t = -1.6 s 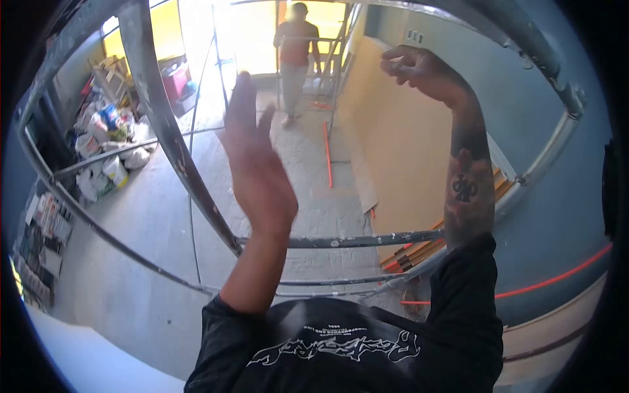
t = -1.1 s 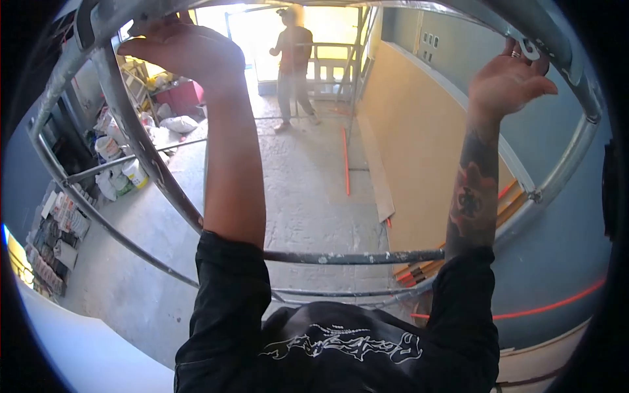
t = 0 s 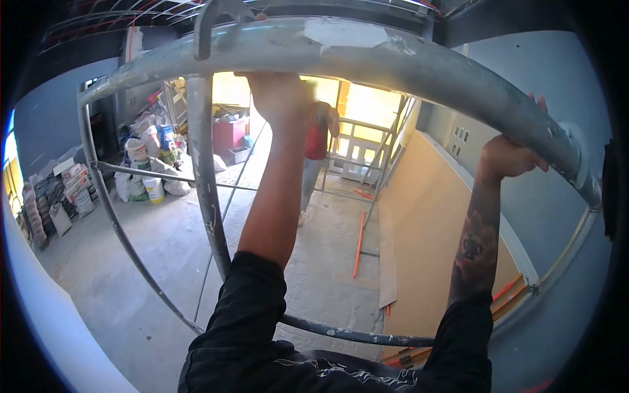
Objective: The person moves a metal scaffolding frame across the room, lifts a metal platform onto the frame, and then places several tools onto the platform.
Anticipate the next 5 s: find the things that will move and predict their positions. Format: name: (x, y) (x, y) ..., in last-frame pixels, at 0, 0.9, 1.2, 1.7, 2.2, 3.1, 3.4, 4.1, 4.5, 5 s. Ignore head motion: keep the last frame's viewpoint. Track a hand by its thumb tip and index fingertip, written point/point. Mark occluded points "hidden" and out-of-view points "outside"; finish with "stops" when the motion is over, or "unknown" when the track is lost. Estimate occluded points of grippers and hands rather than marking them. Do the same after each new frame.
perforated metal scaffold platform: (344, 77) (397, 83) (404, 83) (401, 79) (396, 79) (408, 83) (409, 86) (418, 102) (416, 110) (425, 137)
left hand: (304, 59)/(258, 37) outside outside outside outside outside outside outside (340, 60)/(339, 51) (321, 117)/(338, 89)
right hand: (549, 154)/(550, 111) (554, 87)/(544, 59) (553, 82)/(546, 58) (554, 79)/(549, 56) (555, 77)/(552, 57) (555, 78)/(554, 60) unknown

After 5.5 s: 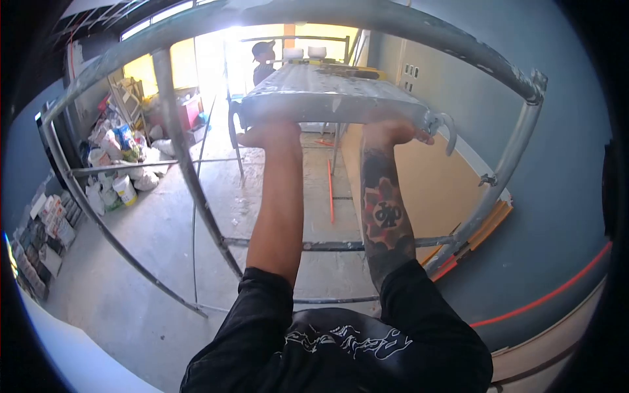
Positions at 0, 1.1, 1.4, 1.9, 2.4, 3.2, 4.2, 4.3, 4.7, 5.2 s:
perforated metal scaffold platform: (322, 88) (316, 139) (324, 152) stops
left hand: (245, 122)/(252, 98) (288, 183)/(285, 188) (297, 188)/(303, 183) (300, 198)/(305, 194) (296, 199)/(303, 196) (488, 286)/(496, 245) (191, 278)/(190, 272) (194, 270)/(192, 256) (212, 230)/(219, 227) (209, 236)/(230, 240)
right hand: (413, 144)/(417, 125) (412, 209)/(397, 188) (414, 212)/(404, 196) (400, 207)/(393, 204) (388, 205)/(391, 213) (360, 240)/(369, 240) (346, 236)/(353, 243) (347, 240)/(353, 246) (333, 263)/(338, 250) (392, 287)/(387, 290)

